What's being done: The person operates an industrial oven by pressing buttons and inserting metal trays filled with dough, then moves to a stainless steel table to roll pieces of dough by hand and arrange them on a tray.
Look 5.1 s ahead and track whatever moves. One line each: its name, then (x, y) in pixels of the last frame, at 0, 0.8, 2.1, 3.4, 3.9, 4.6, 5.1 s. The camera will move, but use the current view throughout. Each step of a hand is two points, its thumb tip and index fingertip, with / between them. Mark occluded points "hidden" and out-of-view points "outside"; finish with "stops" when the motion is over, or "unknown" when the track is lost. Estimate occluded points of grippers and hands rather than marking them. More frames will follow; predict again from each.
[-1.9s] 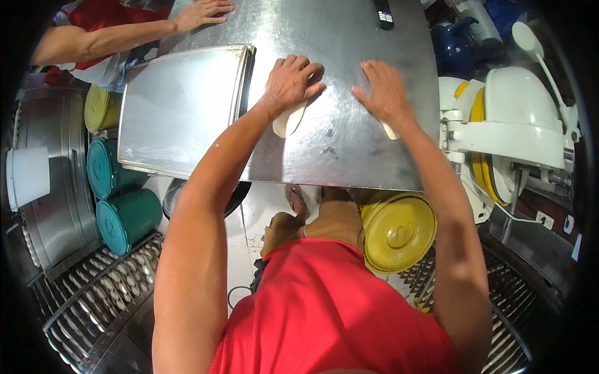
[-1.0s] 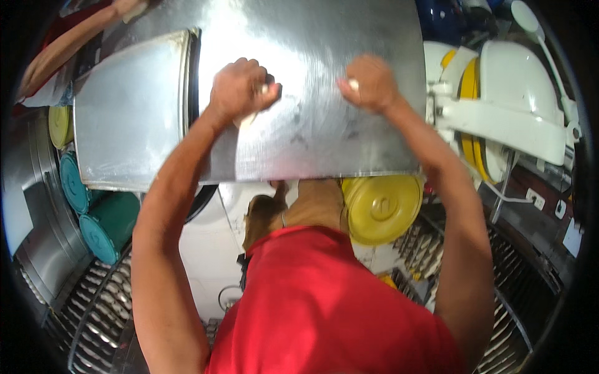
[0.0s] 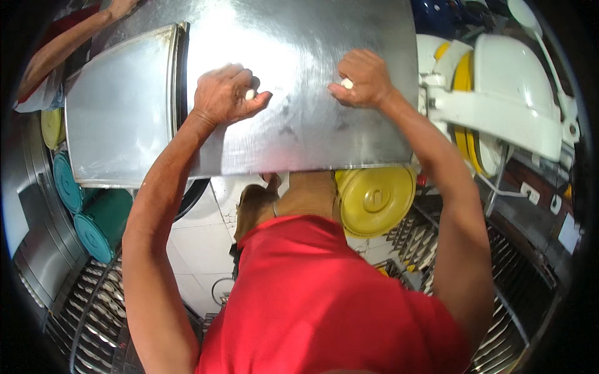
dough roll: (245, 94) (243, 100) (246, 101) hidden (139, 147) stops
dough roll: (348, 83) (351, 97) (353, 86) hidden hidden (140, 84) (140, 84)
dough roll: hidden hidden hidden (161, 3) outside (229, 32) (248, 60)
dough roll: hidden hidden outside outside outside outside (329, 52)
left hand: (267, 97)/(248, 89) (269, 105)/(251, 90) (266, 94)/(237, 60) (178, 28)/(162, 3) (201, 14)/outside (255, 58)/(216, 45) (265, 59)/(223, 36)
right hand: (333, 85)/(351, 74) (333, 98)/(354, 88) (324, 93)/(336, 51) outside outside (310, 46)/(324, 16) (310, 59)/(326, 23)

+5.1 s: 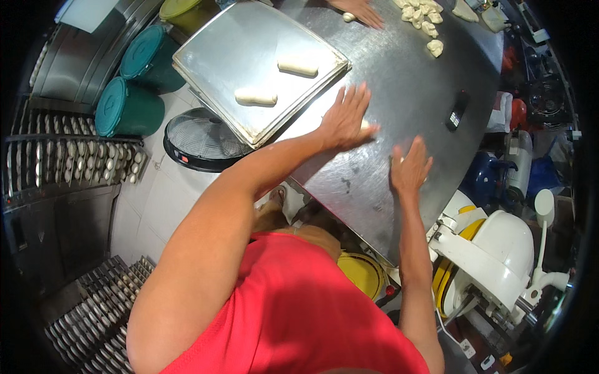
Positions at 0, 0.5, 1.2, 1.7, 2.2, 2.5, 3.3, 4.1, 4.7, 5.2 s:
dough roll: (363, 124) (356, 135) (328, 137) (329, 136) (330, 134) (344, 129) (330, 138) (342, 140) (342, 142) (323, 156)
dough roll: (403, 161) (402, 175) (394, 192) (394, 190) (394, 188) (396, 176) (396, 169) (395, 185) (389, 186) (389, 209)
left hand: (373, 132)/(364, 96) (347, 139)/(364, 119) (372, 134)/(380, 114) (359, 153)/(370, 121) (369, 124)/(371, 113) (350, 135)/(346, 120) (361, 132)/(351, 123) (351, 152)/(343, 135) (351, 148)/(342, 137) (325, 177)/(333, 146)
right hand: (390, 156)/(416, 143) (401, 185)/(411, 162) (385, 145)/(404, 134) (387, 159)/(405, 147) (396, 149)/(405, 145) (391, 168)/(400, 170) (390, 156)/(401, 168) (384, 175)/(397, 183) (381, 175)/(393, 183) (360, 211)/(392, 193)

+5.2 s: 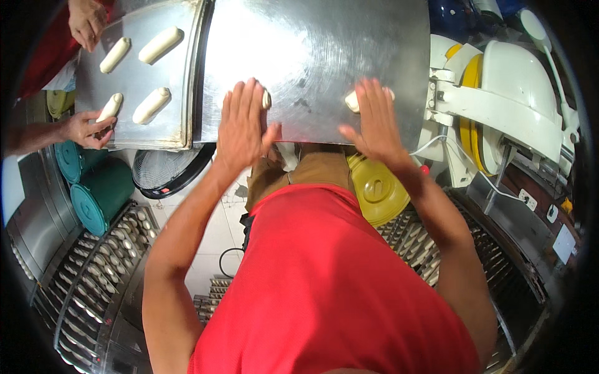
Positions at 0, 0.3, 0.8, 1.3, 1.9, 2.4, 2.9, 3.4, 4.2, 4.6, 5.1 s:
metal baking tray: (139, 79) (139, 79) (139, 79) (139, 79) (139, 79) (139, 79) (139, 79) (143, 87) (177, 125) (242, 141) (387, 293)
dough roll: (152, 105) (152, 105) (152, 105) (152, 105) (152, 105) (152, 105) (152, 105) (162, 105) (184, 194) (216, 230) (344, 317)
dough roll: (160, 45) (160, 45) (160, 45) (160, 45) (160, 45) (160, 45) (159, 39) (163, 39) (227, 152) (281, 220) (350, 321)
dough roll: (255, 99) (263, 47) (248, 63) (231, 82) (96, 105) (76, 126) (79, 124) (85, 120) (112, 121) (162, 89) (440, 287)
dough roll: (369, 98) (360, 54) (340, 55) (335, 38) (96, 61) (102, 57) (102, 57) (94, 63) (148, 66) (256, 53) (445, 273)
dough roll: (115, 54) (115, 54) (115, 54) (115, 54) (115, 54) (117, 47) (125, 47) (121, 48) (182, 103) (273, 146) (398, 297)
left hand: (276, 115)/(259, 80) (282, 23)/outside (292, 39)/(257, 7) (233, 91)/(228, 73) (100, 113)/(96, 99) (102, 122)/(86, 109) (145, 143)/(128, 129) (167, 137)/(151, 141) (161, 200)/(170, 189) (184, 211)/(181, 201) (333, 271)/(336, 248)
right hand: (339, 120)/(359, 79) (318, 38)/(343, 6) (331, 54)/(341, 16) (338, 48)/(333, 32) (99, 61)/(94, 50) (128, 52)/(123, 41) (172, 45)/(167, 32) (174, 4)/outside (245, 108)/(255, 114) (323, 209)/(324, 211) (352, 344)/(370, 326)

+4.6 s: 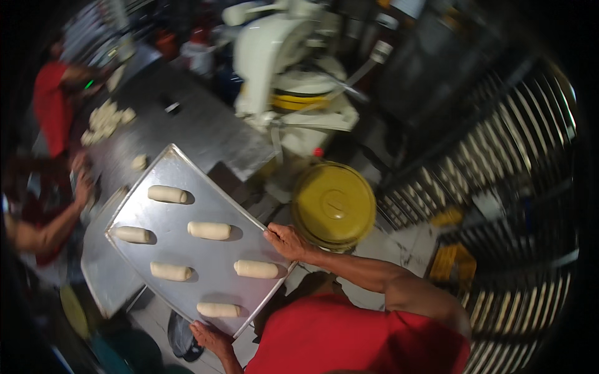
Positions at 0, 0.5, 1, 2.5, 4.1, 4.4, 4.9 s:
metal baking tray: (195, 243) (417, 230) (512, 260) hidden hidden hidden hidden
dough roll: (218, 309) (396, 284) (496, 263) hidden hidden hidden hidden
dough roll: (256, 269) (429, 285) (511, 298) hidden hidden hidden hidden
dough roll: (132, 235) (412, 159) (534, 213) hidden hidden hidden hidden
dough roll: (168, 194) (427, 158) (540, 241) hidden hidden hidden hidden
dough roll: (210, 230) (431, 219) (534, 265) hidden hidden hidden hidden
left hand: (199, 322)/(198, 321) (334, 265)/(319, 252) (500, 240)/(497, 242) unknown
right hand: (267, 233)/(276, 237) (461, 295)/(454, 266) (506, 322)/(508, 308) unknown

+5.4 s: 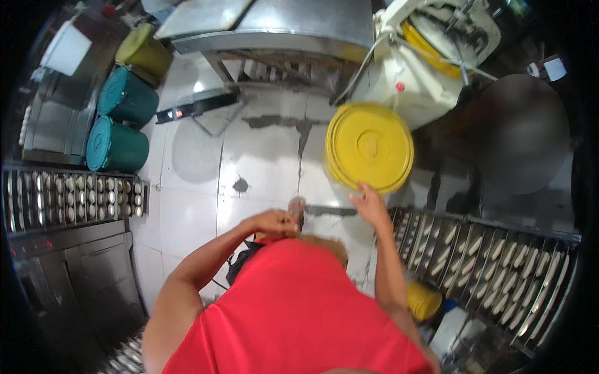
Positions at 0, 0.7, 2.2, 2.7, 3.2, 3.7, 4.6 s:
dough roll: outside outside hidden (300, 2) (296, 4) (280, 10) hidden
dough roll: hidden hidden (349, 23) (336, 20) (341, 19) (343, 22) hidden
left hand: (294, 232)/(293, 227) (271, 75)/(272, 66) (298, 18)/(294, 14) (308, 14)/(293, 3) (292, 16)/(297, 6) (303, 12)/(304, 3) (302, 18)/(300, 9)
right hand: (350, 198)/(360, 184) (316, 71)/(320, 65) (350, 26)/(349, 18) (329, 20)/(343, 12) (347, 22)/(344, 12) (329, 8)/outside (326, 19)/(334, 9)

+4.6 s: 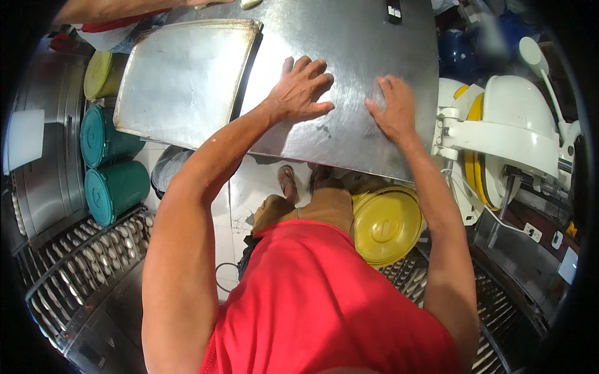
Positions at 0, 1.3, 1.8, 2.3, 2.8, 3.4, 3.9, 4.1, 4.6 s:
dough roll: hidden (308, 103) (311, 101) (315, 99) (318, 96) (318, 96) (317, 105) (316, 115) (307, 116)
dough roll: hidden (386, 105) (373, 96) (365, 95) (383, 120) (382, 120) (384, 130) (391, 139) (392, 134)
left hand: (333, 107)/(328, 76) (322, 90)/(312, 81) (316, 91)/(309, 85) (310, 95)/(306, 84) (325, 101)/(314, 95) (325, 102)/(311, 96) (322, 107)/(310, 102) (322, 126)/(311, 101) (330, 74)/(318, 46)
right hand: (369, 104)/(383, 80) (374, 98)/(386, 96) (363, 98)/(377, 95) (362, 103)/(375, 102) (373, 113)/(387, 114) (370, 117)/(386, 115) (369, 128)/(385, 125) (367, 140)/(388, 117) (367, 106)/(390, 80)

